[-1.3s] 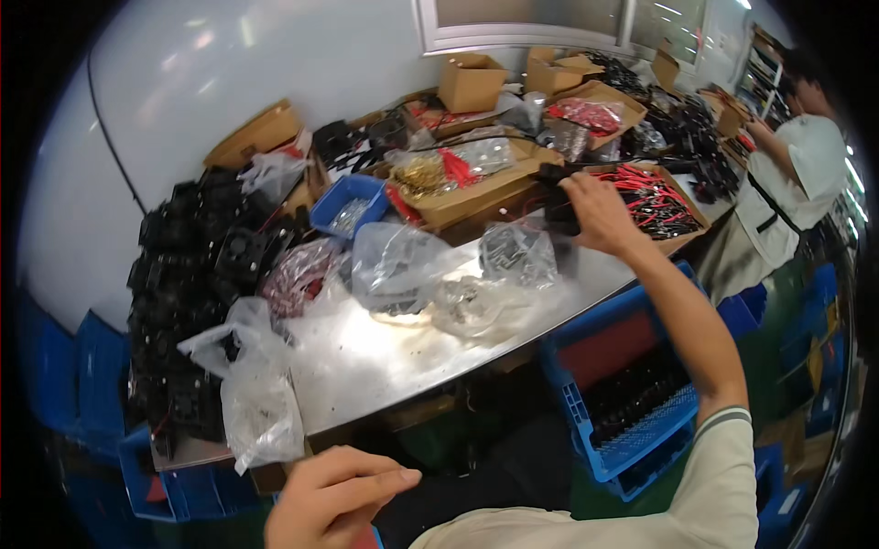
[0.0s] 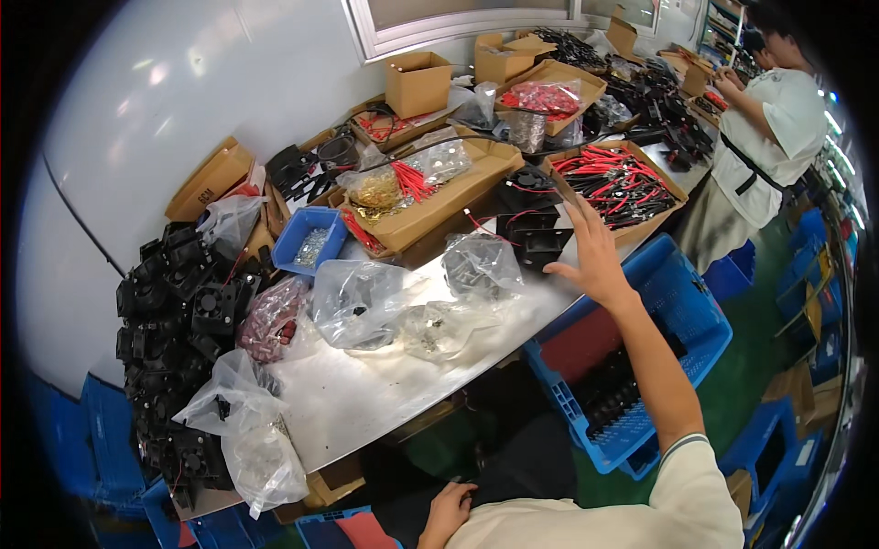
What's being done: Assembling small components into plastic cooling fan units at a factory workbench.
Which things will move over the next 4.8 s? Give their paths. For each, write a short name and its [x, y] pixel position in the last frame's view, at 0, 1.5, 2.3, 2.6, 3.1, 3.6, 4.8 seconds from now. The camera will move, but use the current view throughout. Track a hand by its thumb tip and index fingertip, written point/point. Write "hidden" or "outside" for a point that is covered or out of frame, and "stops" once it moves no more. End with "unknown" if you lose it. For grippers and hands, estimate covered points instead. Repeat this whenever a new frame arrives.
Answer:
black cooling fan unit with red wire: [529, 189] [489, 176] [425, 476] [384, 475] [244, 400] [356, 440] [351, 422]
left hand: [470, 500]/[475, 486] [574, 437]/[593, 422] [404, 480]/[415, 441] [329, 469]/[358, 435] [213, 424]/[216, 392] [320, 438]/[345, 417] [346, 424]/[334, 403]
right hand: [551, 267]/[568, 203] [487, 200]/[537, 128] [429, 432]/[417, 410] [408, 447]/[377, 455] [383, 499]/[376, 526] [664, 318]/[658, 307] [486, 269]/[483, 250]

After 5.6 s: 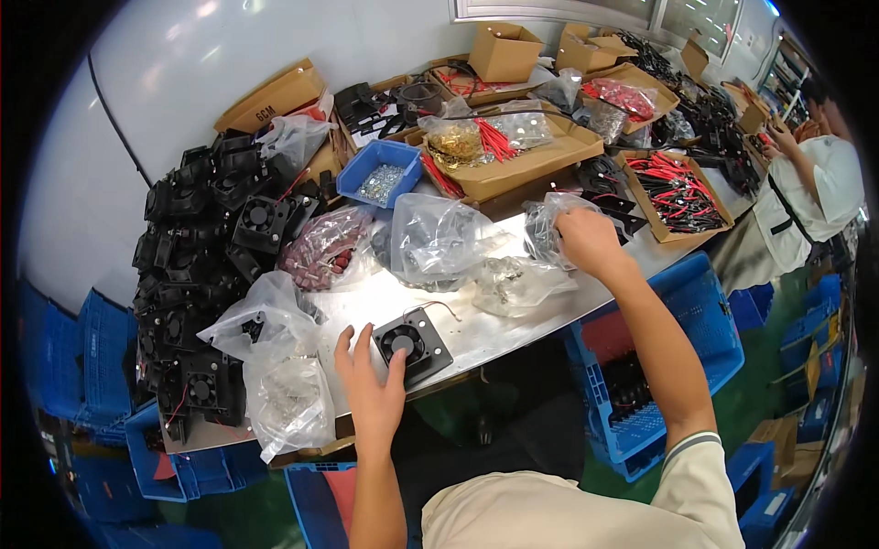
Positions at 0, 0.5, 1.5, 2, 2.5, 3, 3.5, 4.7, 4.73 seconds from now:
small metal terminal post: hidden hidden [472, 385] [483, 381] [479, 389] [458, 410] [448, 416] [462, 388] [462, 388]
left hand: [401, 355]/[369, 328] [390, 391]/[376, 369] [469, 392]/[465, 371] [471, 391]/[468, 374] [467, 398]/[466, 382] [447, 420]/[445, 404] [437, 424]/[435, 410] [450, 397]/[449, 384] [449, 397]/[449, 385]
right hand: [565, 234]/[566, 231] [588, 227]/[582, 214] [491, 390]/[479, 370] [493, 389]/[489, 378] [508, 268]/[500, 262] [456, 256]/[441, 253] [470, 251]/[457, 239] [483, 389]/[477, 373] [482, 389]/[476, 374]

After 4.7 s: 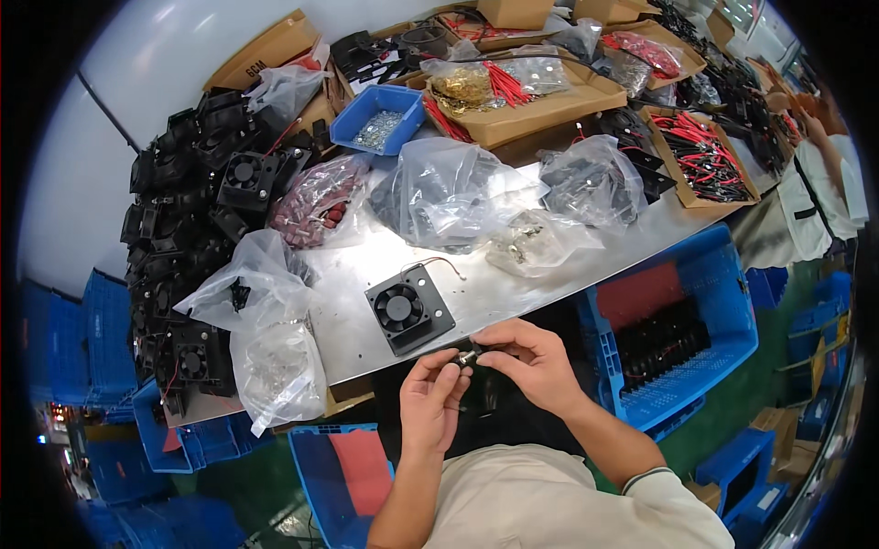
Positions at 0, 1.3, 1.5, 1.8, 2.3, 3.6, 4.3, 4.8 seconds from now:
left hand: [450, 366]/[450, 352] [417, 338]/[393, 286] [416, 332]/[394, 279] [427, 328]/[408, 280] [419, 322]/[405, 289] [421, 328]/[403, 280] [416, 332]/[400, 283] [413, 331]/[398, 285]
right hand: [485, 359]/[479, 342] [457, 328]/[451, 307] [447, 323]/[442, 296] [466, 313]/[442, 289] [254, 285]/[246, 272] [448, 291]/[443, 282] [426, 310]/[429, 303] [542, 235]/[544, 229]

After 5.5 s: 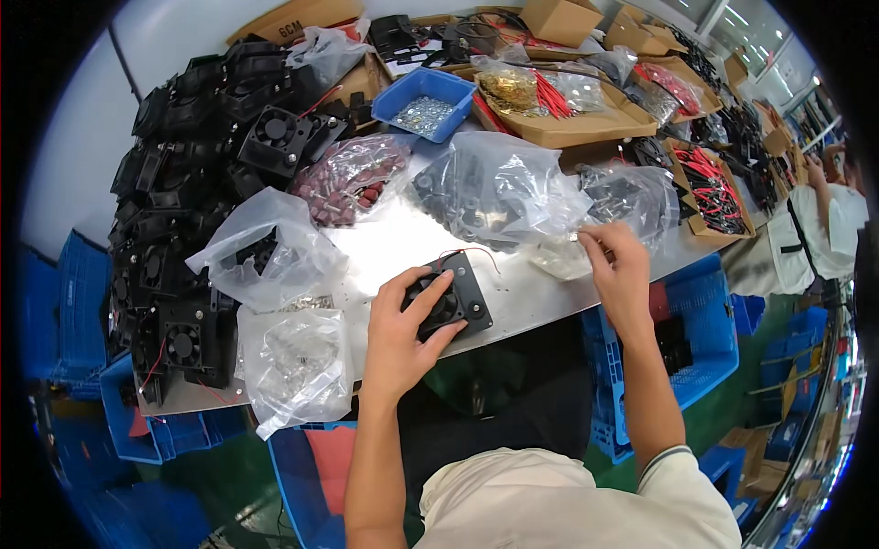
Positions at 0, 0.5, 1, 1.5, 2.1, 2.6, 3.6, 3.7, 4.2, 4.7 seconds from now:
right hand: [580, 243]/[577, 239] [506, 292]/[499, 288] [482, 301]/[483, 296] [446, 300]/[431, 287] [324, 370]/[317, 363] [313, 375]/[306, 362] [500, 305]/[489, 291] [494, 309]/[484, 296] [488, 312]/[479, 298] [483, 328]/[478, 301]

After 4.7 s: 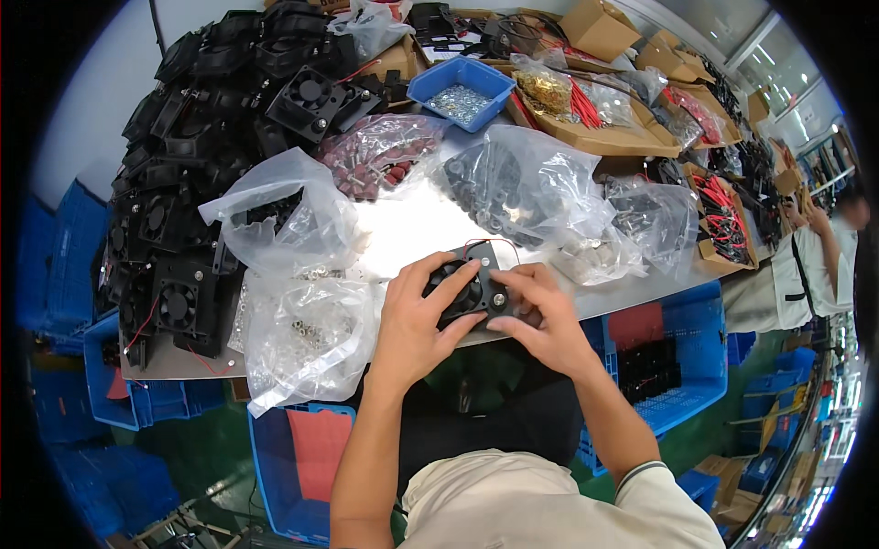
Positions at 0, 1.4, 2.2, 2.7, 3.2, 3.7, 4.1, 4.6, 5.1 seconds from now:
black cooling fan unit with red wire: [470, 287] [347, 161] hidden hidden hidden hidden hidden hidden hidden
left hand: [472, 318]/[474, 266] [323, 215]/[326, 123] [168, 267]/[158, 235] [591, 402]/[607, 407] [469, 333]/[474, 320] [463, 252]/[459, 239] [472, 258]/[464, 239] [409, 258]/[406, 246] [404, 274]/[404, 266]
right hand: [499, 323]/[498, 295] [531, 287]/[528, 268] [528, 291]/[531, 276] [744, 243]/[737, 209] [592, 291]/[588, 282] [546, 283]/[545, 285] [560, 277]/[564, 290] [555, 337]/[548, 340] [618, 350]/[620, 347]

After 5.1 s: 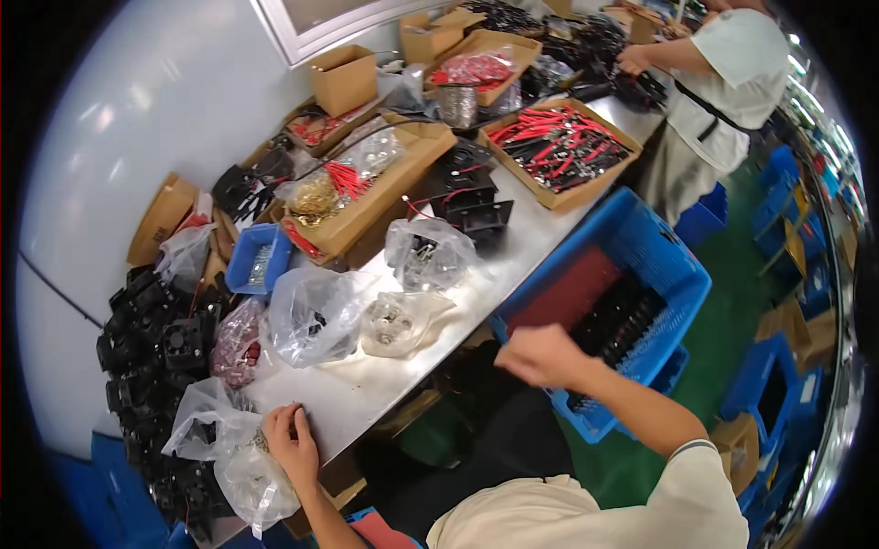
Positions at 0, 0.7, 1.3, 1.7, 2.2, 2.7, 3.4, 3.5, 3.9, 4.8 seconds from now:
black cooling fan unit with red wire: [475, 214] [475, 214] [477, 207] [487, 204] [505, 125] [390, 431] [318, 226] [286, 253] [358, 409] [317, 426]
left hand: [295, 414]/[294, 408] [295, 414]/[292, 409] [292, 411]/[291, 409] [297, 407]/[296, 401] [297, 414]/[296, 407] [401, 467]/[370, 413] [526, 414]/[570, 408] [541, 424]/[579, 424] [347, 457]/[353, 415] [310, 434]/[285, 410]
right hand: [505, 364]/[507, 358] [508, 153]/[484, 127] [507, 210]/[503, 195] [508, 188]/[505, 183] [535, 125]/[522, 118] [418, 393]/[409, 383] [427, 181]/[391, 154] [398, 190]/[374, 169] [394, 380]/[387, 372] [411, 375]/[403, 372]

